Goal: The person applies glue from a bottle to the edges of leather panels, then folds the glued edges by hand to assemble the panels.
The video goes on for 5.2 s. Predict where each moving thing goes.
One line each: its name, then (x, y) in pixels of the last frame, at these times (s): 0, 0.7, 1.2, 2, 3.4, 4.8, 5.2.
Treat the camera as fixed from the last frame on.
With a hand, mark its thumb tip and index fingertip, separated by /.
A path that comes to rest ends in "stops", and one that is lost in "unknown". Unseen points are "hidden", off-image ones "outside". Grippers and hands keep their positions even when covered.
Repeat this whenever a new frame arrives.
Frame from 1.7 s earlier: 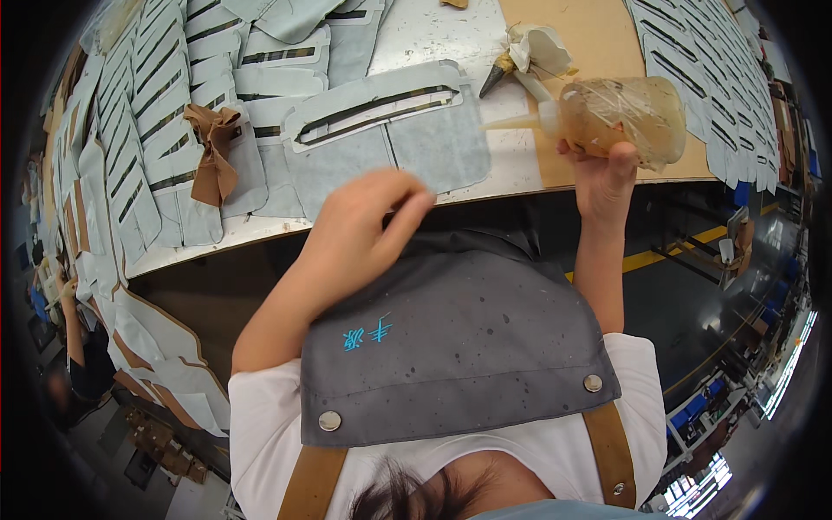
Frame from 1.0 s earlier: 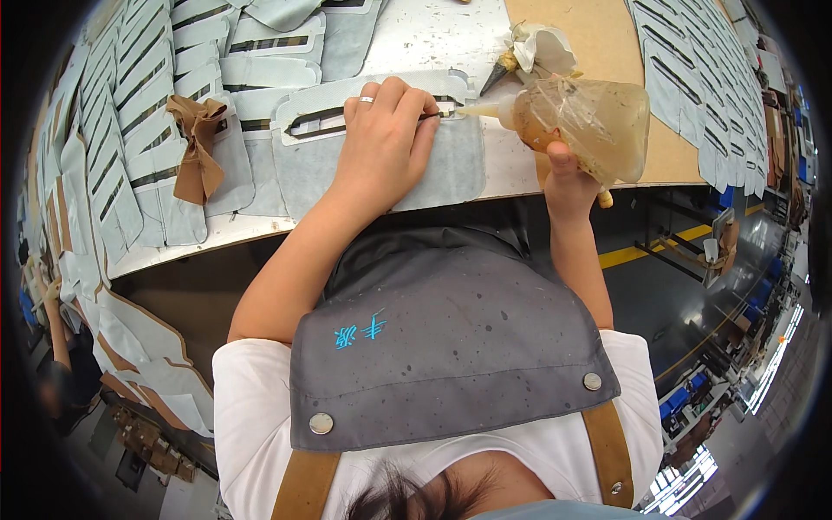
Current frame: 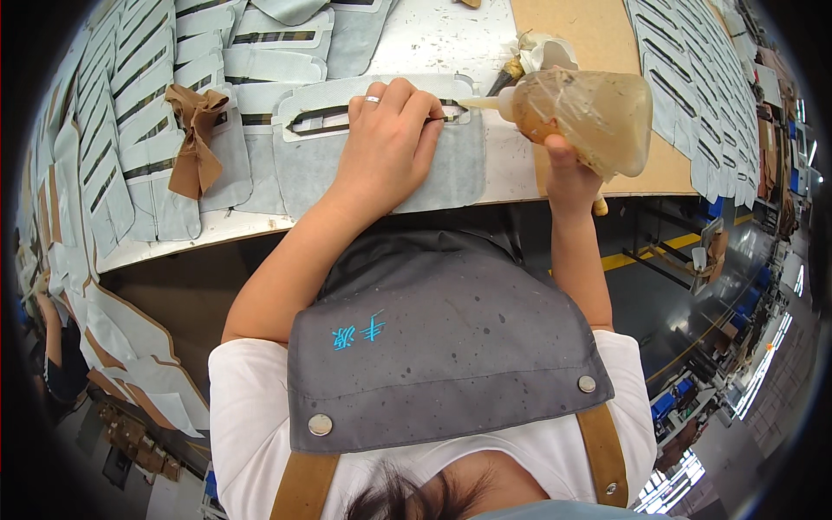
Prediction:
plastic glue bottle: (580, 117) (684, 132) (670, 144) (374, 90) (687, 141) (637, 135) (637, 135)
gray zippered leather panel: (380, 144) (380, 144) (380, 144) (380, 144) (388, 140) (683, 156) (683, 156)
left hand: (430, 126)/(432, 117) (443, 123)/(444, 116) (446, 124)/(446, 114) (460, 130)/(463, 102) (434, 126)/(435, 118) (409, 117)/(421, 92) (432, 141)/(446, 125)
right hand: (540, 143)/(570, 96) (719, 175)/(673, 97) (683, 150)/(677, 139) (341, 189)/(335, 47) (685, 148)/(680, 126) (705, 142)/(716, 136) outside

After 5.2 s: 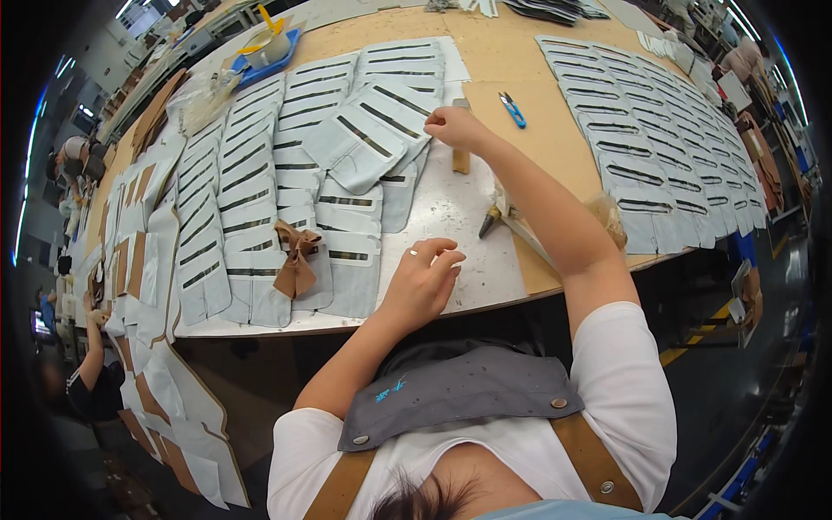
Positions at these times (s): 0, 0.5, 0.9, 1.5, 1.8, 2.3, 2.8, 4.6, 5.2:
gray zippered leather panel: (352, 148) (351, 157) (324, 177) (441, 274) (436, 270) (431, 275) (431, 275) (443, 265) (435, 266)
hammer with cloth-wrapped head: (516, 227) (516, 227) (516, 227) (524, 234) (529, 195) (534, 202) stops
left hand: (450, 272)/(456, 260) (425, 279)/(428, 268) (431, 302)/(439, 286) (456, 292)/(466, 269) (454, 289)/(461, 264) (466, 274)/(467, 249) (468, 273)/(471, 247) (391, 261)/(391, 241) (378, 268)/(385, 256)
right hand: (420, 131)/(425, 129) (393, 166)/(406, 144) (396, 151)/(392, 144) (516, 237)/(521, 216) (518, 201)/(522, 182) (478, 239)/(470, 215) (492, 248)/(487, 227) (432, 287)/(411, 272) (425, 285)/(397, 273)

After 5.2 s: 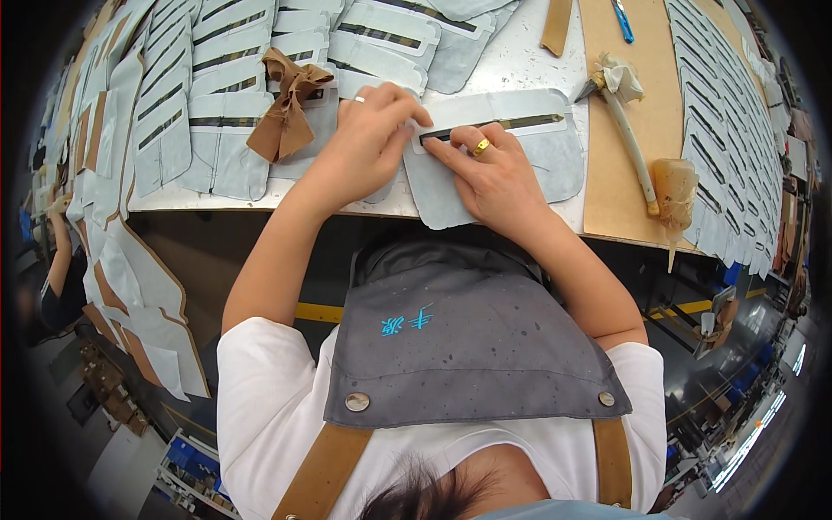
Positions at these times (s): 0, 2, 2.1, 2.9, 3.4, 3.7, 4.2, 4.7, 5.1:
left hand: (405, 131)/(420, 116) (513, 175)/(518, 154) (512, 175)/(520, 153) (505, 142)/(515, 122) (524, 128)/(532, 119) (524, 129)/(537, 121) (509, 138)/(526, 128) (493, 150)/(515, 141) (470, 150)/(481, 138)
right hand: (461, 169)/(430, 144) (505, 122)/(500, 103) (506, 120)/(502, 103) (554, 118)/(554, 96) (560, 141)/(560, 119) (563, 138)/(560, 118) (550, 148)/(550, 127) (559, 146)/(548, 128) (515, 156)/(507, 136)

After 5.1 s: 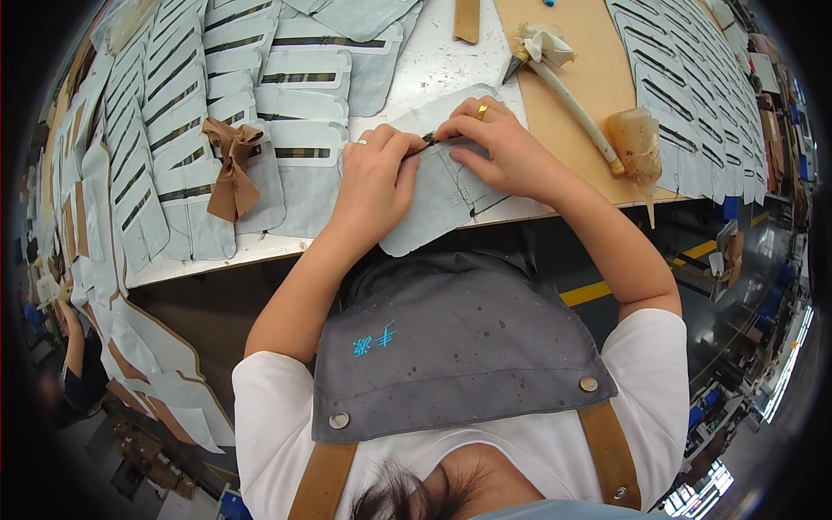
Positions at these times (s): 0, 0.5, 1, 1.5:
right hand: (457, 154)/(444, 138) (458, 159)/(443, 150) (462, 154)/(452, 134) (491, 141)/(476, 123)

